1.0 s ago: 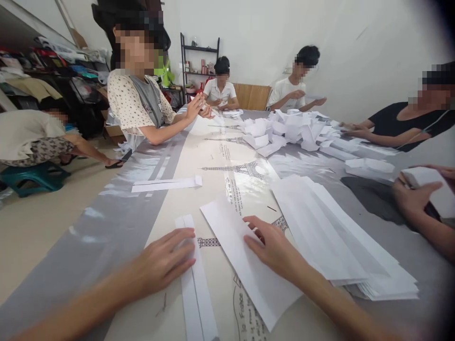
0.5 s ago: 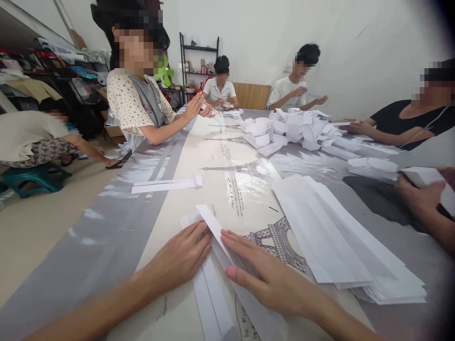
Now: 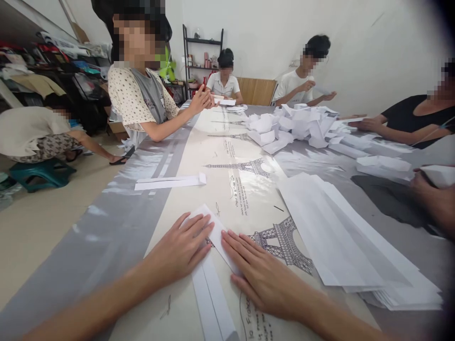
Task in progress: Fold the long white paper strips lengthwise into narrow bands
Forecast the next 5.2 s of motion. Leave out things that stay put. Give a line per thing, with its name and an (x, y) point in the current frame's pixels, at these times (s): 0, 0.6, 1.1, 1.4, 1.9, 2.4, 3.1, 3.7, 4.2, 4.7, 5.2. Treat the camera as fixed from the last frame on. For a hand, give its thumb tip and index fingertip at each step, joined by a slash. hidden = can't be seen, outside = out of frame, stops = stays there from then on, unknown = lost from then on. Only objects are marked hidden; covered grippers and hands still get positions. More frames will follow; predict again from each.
white paper sheet: (233, 254) (223, 242) (224, 240) (223, 237) (224, 235) (225, 235) (231, 244) (229, 244) (227, 243) stops
narrow white paper band: (205, 279) (201, 281) (197, 287) stops
left hand: (210, 244)/(217, 227) (201, 249)/(207, 247) (203, 231)/(202, 238) (202, 227)/(203, 236) (201, 223)/(202, 232) (199, 223)/(206, 224) (193, 248)/(206, 230) (200, 241)/(202, 225) (203, 242)/(200, 224) (212, 229)/(196, 220) (214, 228)/(196, 222)
right hand: (235, 276)/(221, 243) (249, 255)/(243, 256) (249, 233)/(240, 233) (247, 244)/(223, 236) (241, 247)/(223, 233) (239, 247)/(223, 232) (233, 263)/(224, 240) (234, 265)/(224, 239) (238, 267)/(226, 241) (245, 251)/(232, 247) (247, 244)/(248, 252)

